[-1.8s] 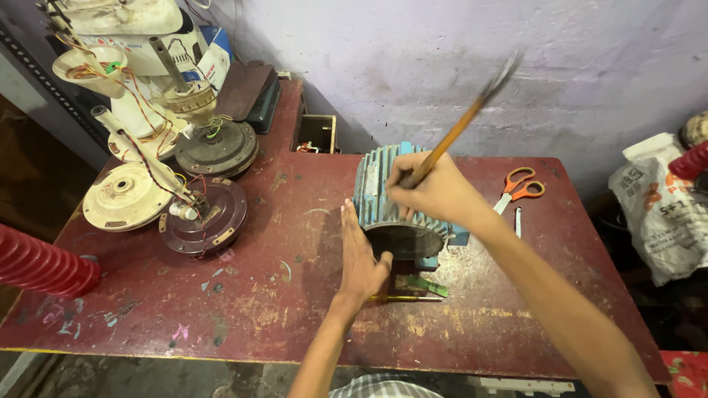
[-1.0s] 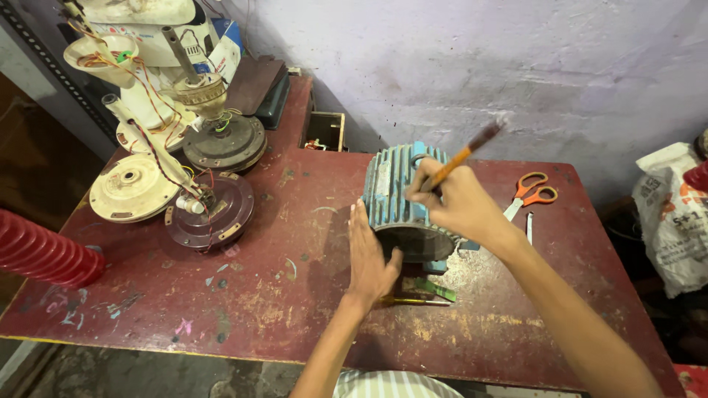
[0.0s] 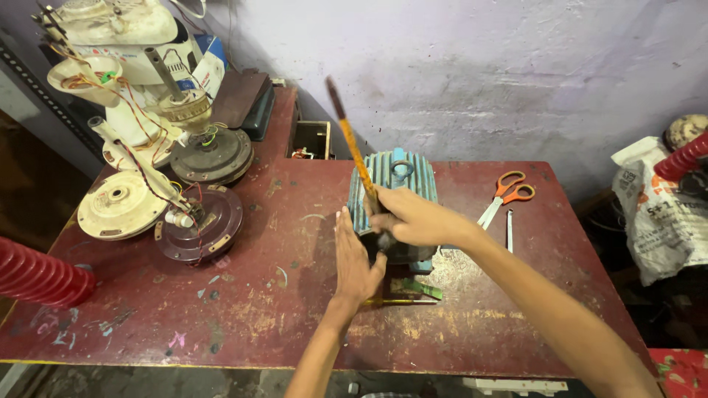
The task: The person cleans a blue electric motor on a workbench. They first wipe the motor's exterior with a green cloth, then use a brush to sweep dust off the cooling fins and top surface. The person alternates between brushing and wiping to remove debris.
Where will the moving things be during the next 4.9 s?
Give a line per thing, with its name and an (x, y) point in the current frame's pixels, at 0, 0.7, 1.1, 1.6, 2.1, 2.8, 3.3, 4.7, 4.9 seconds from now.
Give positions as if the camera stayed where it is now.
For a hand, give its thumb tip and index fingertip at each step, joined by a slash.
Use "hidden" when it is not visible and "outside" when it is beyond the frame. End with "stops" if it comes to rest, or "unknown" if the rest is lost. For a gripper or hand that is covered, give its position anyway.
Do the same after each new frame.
long orange-handled paintbrush: (356, 157) (361, 179) (374, 141) (377, 178) (369, 153) (406, 83) (367, 87) (322, 181) (349, 107)
right hand: (375, 221)/(377, 213) (374, 217)/(371, 203) (385, 206)/(383, 202) (376, 223)/(376, 220) (388, 207)/(387, 201) (374, 141)/(381, 133) (374, 151)/(375, 146) (370, 198)/(364, 197) (363, 181)/(358, 174)

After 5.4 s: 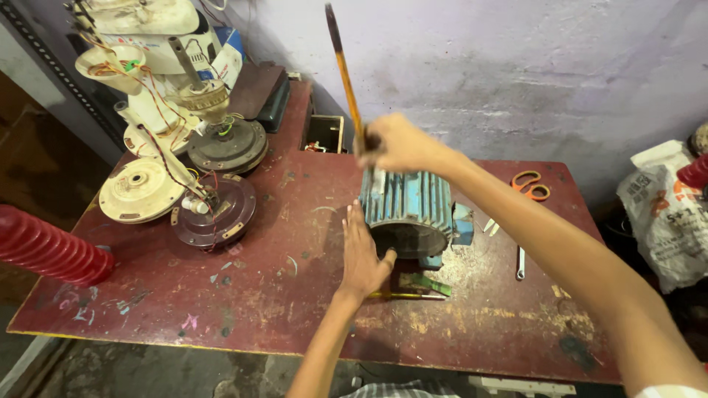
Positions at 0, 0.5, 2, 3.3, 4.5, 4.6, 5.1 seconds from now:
long orange-handled paintbrush: (351, 99) (359, 142) (429, 197) (383, 158) (452, 232) (477, 204) (549, 231)
left hand: (391, 251)/(355, 204) (392, 251)/(357, 204) (389, 251)/(355, 204) (388, 253)/(359, 205) (359, 197)/(354, 179) (372, 195)/(361, 176) (385, 201)/(359, 187)
right hand: (366, 165)/(366, 158) (375, 185)/(374, 177) (408, 222)/(394, 214) (394, 217)/(393, 206) (406, 212)/(408, 207) (418, 223)/(424, 217) (472, 218)/(486, 209)

